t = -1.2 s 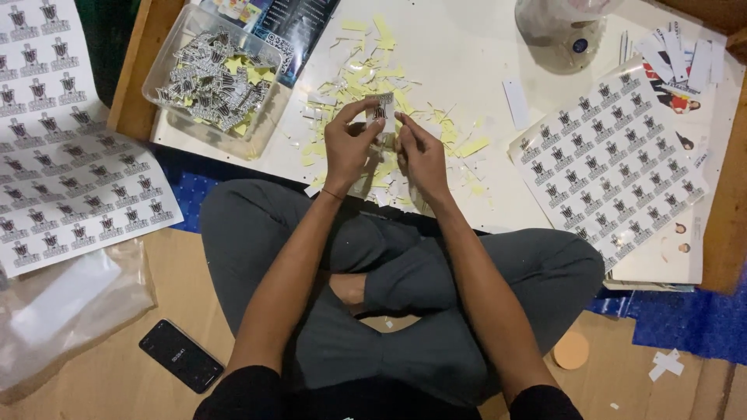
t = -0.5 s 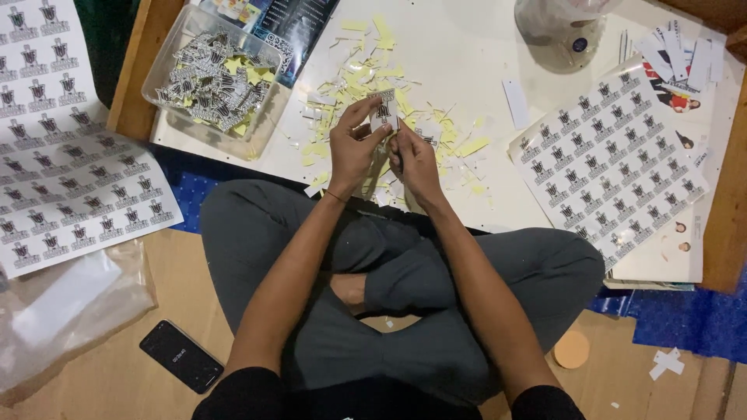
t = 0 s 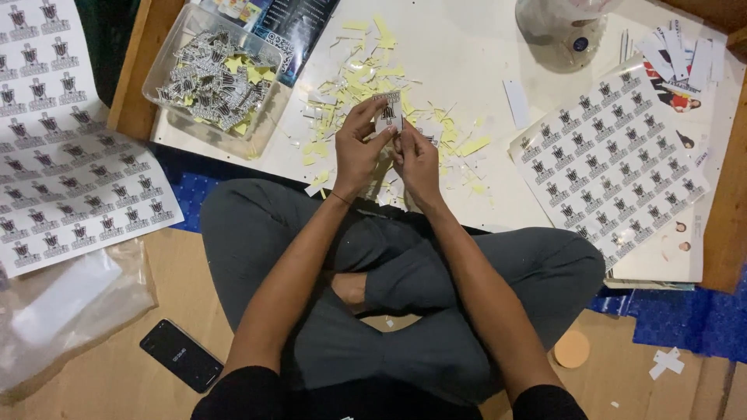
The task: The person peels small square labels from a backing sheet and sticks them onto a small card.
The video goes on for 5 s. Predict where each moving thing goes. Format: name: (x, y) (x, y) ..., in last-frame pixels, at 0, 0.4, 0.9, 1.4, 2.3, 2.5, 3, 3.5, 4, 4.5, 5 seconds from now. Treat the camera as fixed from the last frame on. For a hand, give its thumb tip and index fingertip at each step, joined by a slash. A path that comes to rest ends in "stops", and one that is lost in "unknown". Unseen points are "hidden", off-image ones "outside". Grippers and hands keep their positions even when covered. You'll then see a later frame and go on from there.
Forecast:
small black-and-white printed sticker: (389, 111) (391, 114) (392, 117) (396, 121) (399, 124) (399, 125) (400, 125) (400, 125) (394, 118) (387, 119) (380, 112)
small black thread snips: (399, 135) (401, 137) (403, 139) (407, 138) (413, 139) (414, 139) (415, 139) (415, 138) (420, 126) (413, 133) (402, 129)
left hand: (393, 127)/(384, 97) (395, 129)/(388, 102) (399, 127)/(392, 107) (402, 132)/(395, 109) (408, 138)/(401, 115) (407, 138)/(401, 115) (409, 139)/(403, 116) (408, 138)/(403, 115) (391, 131)/(397, 115) (385, 126)/(389, 110) (390, 121)/(383, 100)
right hand: (407, 132)/(398, 115) (410, 129)/(402, 113) (409, 125)/(398, 111) (412, 127)/(402, 111) (417, 126)/(410, 112) (420, 126)/(412, 113) (421, 128)/(415, 115) (422, 127)/(415, 114) (425, 119)/(418, 106) (398, 131)/(400, 129) (406, 125)/(394, 147)

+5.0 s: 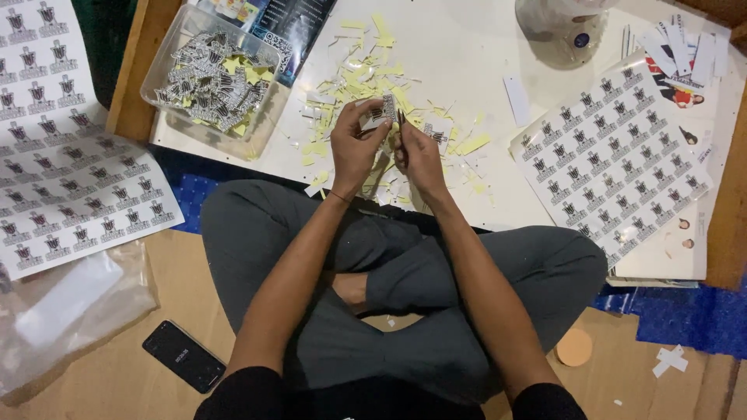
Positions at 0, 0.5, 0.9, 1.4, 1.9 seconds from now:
right hand: (406, 124)/(394, 146) (406, 126)/(390, 138) (407, 126)/(388, 124) (406, 127)/(394, 114) (407, 129)/(398, 114)

